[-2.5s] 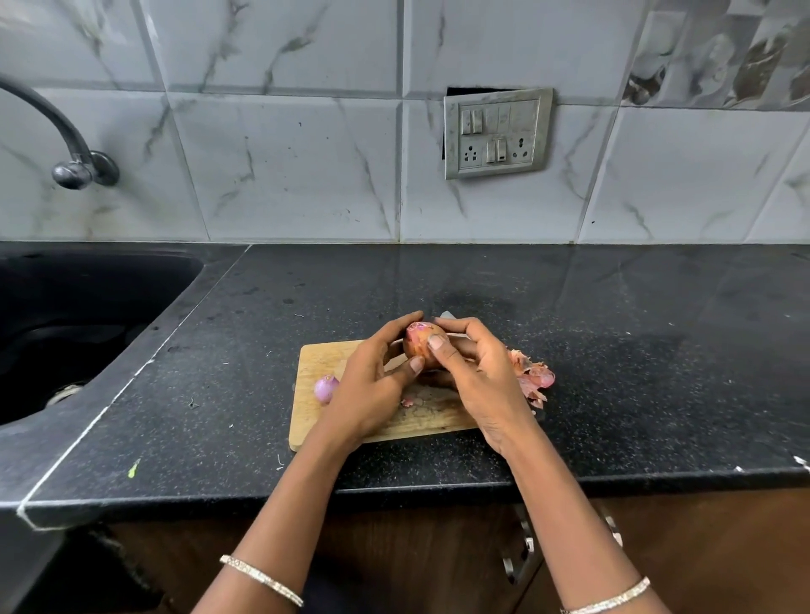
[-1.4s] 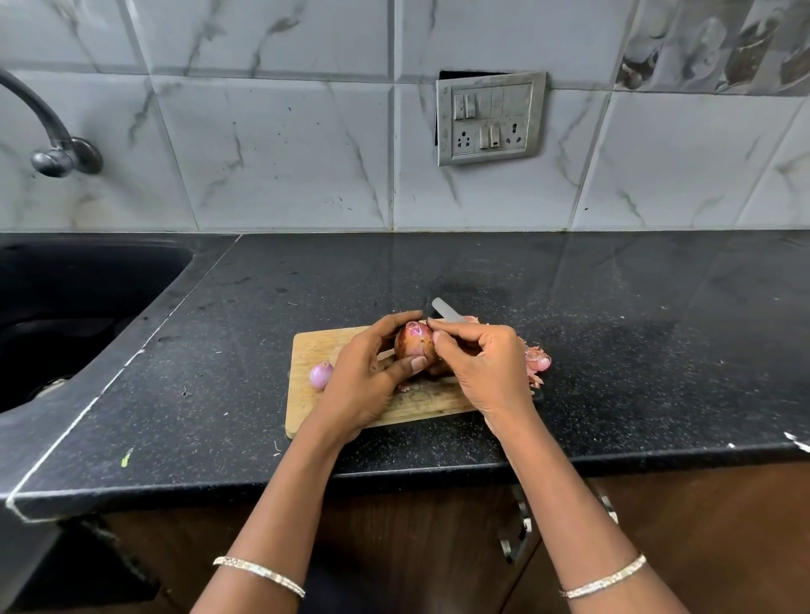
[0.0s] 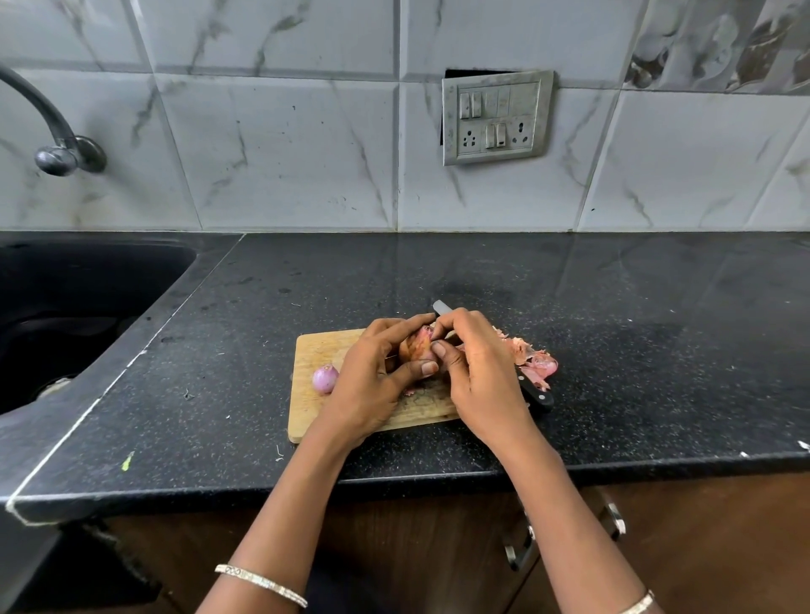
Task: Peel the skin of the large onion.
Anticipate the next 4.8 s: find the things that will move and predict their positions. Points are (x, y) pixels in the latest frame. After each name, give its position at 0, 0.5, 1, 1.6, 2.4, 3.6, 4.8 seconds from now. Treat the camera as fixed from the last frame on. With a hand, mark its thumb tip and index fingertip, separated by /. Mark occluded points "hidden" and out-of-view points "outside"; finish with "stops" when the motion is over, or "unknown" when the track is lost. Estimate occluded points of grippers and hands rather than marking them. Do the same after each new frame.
right hand: (440, 340)/(435, 336) (450, 342)/(446, 342) (428, 336)/(429, 318) (438, 339)/(435, 320) (438, 343)/(437, 343) (449, 329)/(459, 333) (455, 328)/(448, 308)

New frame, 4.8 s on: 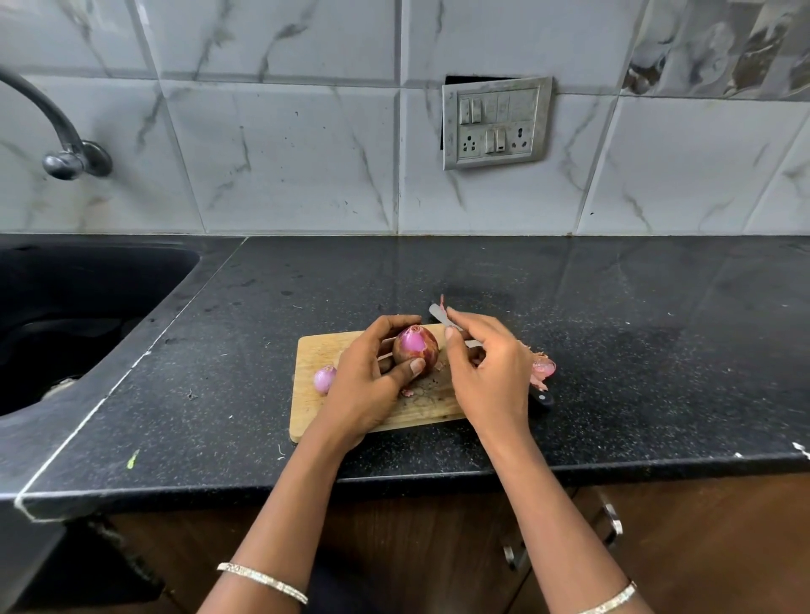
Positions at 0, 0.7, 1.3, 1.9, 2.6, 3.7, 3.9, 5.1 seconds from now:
right hand: (453, 330)/(447, 310) (467, 321)/(460, 315) (468, 329)/(481, 312) (431, 335)/(427, 323) (438, 344)/(434, 332) (455, 332)/(451, 327) (471, 333)/(468, 307) (441, 340)/(439, 328)

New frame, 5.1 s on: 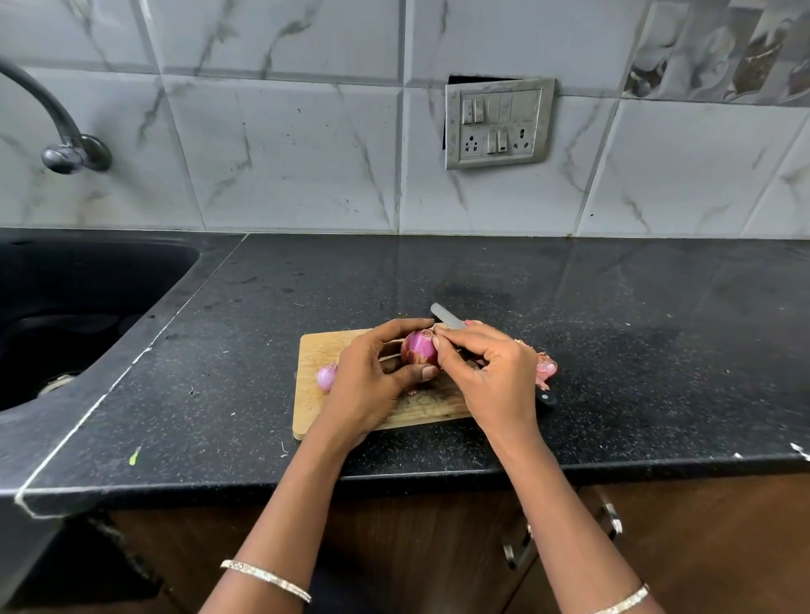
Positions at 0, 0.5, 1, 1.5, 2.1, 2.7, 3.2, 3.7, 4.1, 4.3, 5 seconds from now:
left hand: (437, 370)/(434, 322) (437, 368)/(436, 324) (440, 367)/(437, 324) (434, 363)/(433, 323) (443, 362)/(428, 318) (433, 370)/(421, 320) (437, 371)/(419, 324) (436, 368)/(418, 326) (438, 372)/(418, 327) (435, 368)/(418, 322) (428, 365)/(401, 338)
right hand: (445, 339)/(442, 327) (444, 344)/(442, 337) (447, 341)/(451, 338) (456, 330)/(458, 329) (455, 340)/(461, 338) (435, 347)/(433, 321) (433, 349)/(433, 321) (429, 348)/(431, 319) (444, 350)/(435, 321) (436, 350)/(436, 319) (435, 353)/(431, 353)

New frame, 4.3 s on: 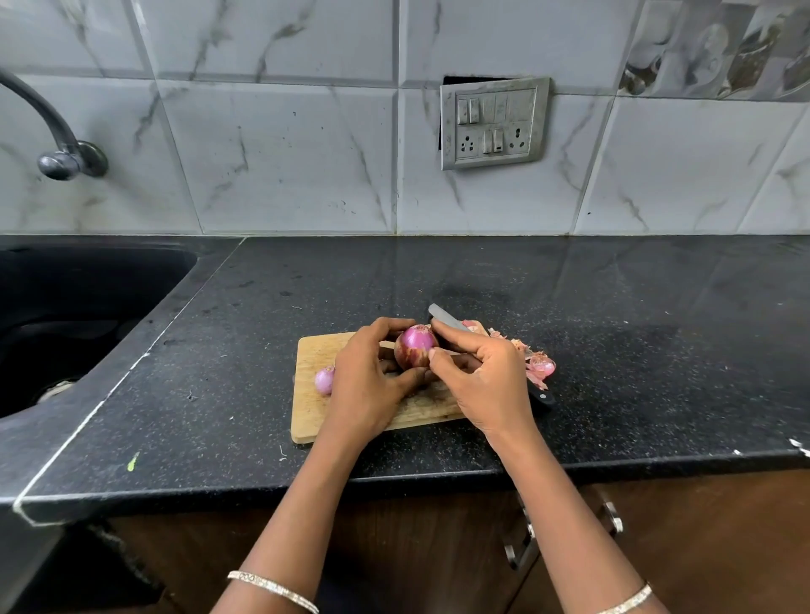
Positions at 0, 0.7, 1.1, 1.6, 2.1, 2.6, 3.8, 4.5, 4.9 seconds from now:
left hand: (433, 369)/(415, 324) (426, 366)/(398, 339) (427, 368)/(407, 332) (421, 367)/(411, 318) (446, 381)/(427, 320) (435, 372)/(408, 332) (434, 374)/(409, 333) (428, 368)/(417, 328) (425, 367)/(417, 326)
right hand: (433, 351)/(434, 320) (432, 354)/(429, 355) (438, 351)/(439, 353) (450, 338)/(441, 326) (425, 346)/(438, 323) (436, 344)/(433, 326) (440, 347)/(433, 338) (451, 337)/(448, 333) (434, 342)/(434, 328)

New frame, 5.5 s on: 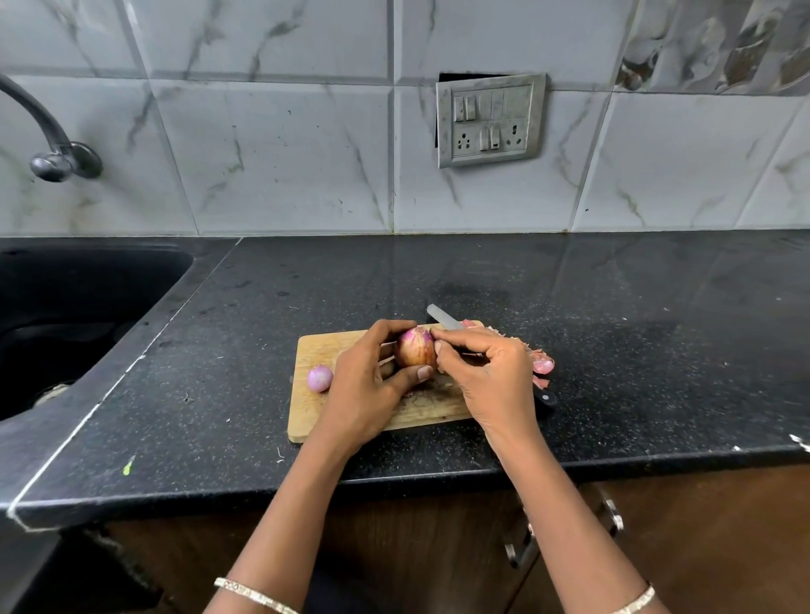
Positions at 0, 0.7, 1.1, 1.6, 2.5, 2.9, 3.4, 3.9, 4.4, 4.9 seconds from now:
left hand: (428, 369)/(416, 327) (422, 364)/(411, 326) (424, 369)/(413, 327) (425, 369)/(415, 327) (424, 360)/(410, 320) (423, 362)/(413, 320) (427, 370)/(414, 331) (431, 372)/(409, 334) (426, 369)/(413, 326) (407, 364)/(417, 319)
right hand: (441, 343)/(435, 329) (428, 352)/(428, 333) (428, 347)/(431, 340) (428, 346)/(434, 333) (438, 344)/(433, 341) (434, 340)/(431, 328) (432, 343)/(430, 330) (444, 348)/(436, 336) (444, 348)/(441, 348) (445, 345)/(444, 342)

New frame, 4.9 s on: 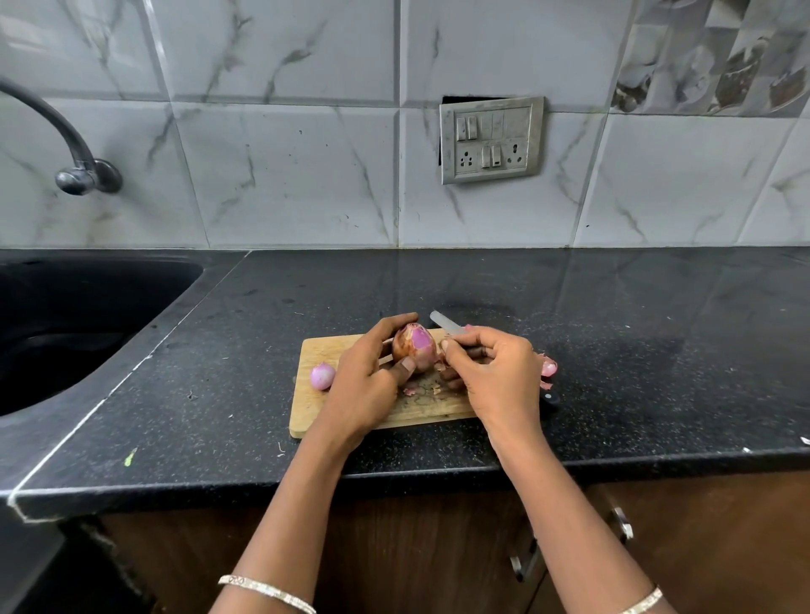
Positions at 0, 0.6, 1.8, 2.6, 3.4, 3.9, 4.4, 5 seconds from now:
left hand: (409, 363)/(419, 318) (427, 367)/(417, 322) (431, 376)/(417, 328) (429, 372)/(422, 318) (436, 374)/(411, 327) (435, 376)/(414, 327) (432, 375)/(412, 325) (414, 376)/(414, 322)
right hand: (447, 345)/(446, 342) (426, 349)/(431, 342) (425, 356)/(430, 349) (426, 350)/(433, 343) (439, 349)/(435, 335) (438, 345)/(439, 341) (445, 340)/(443, 342) (425, 347)/(428, 338)

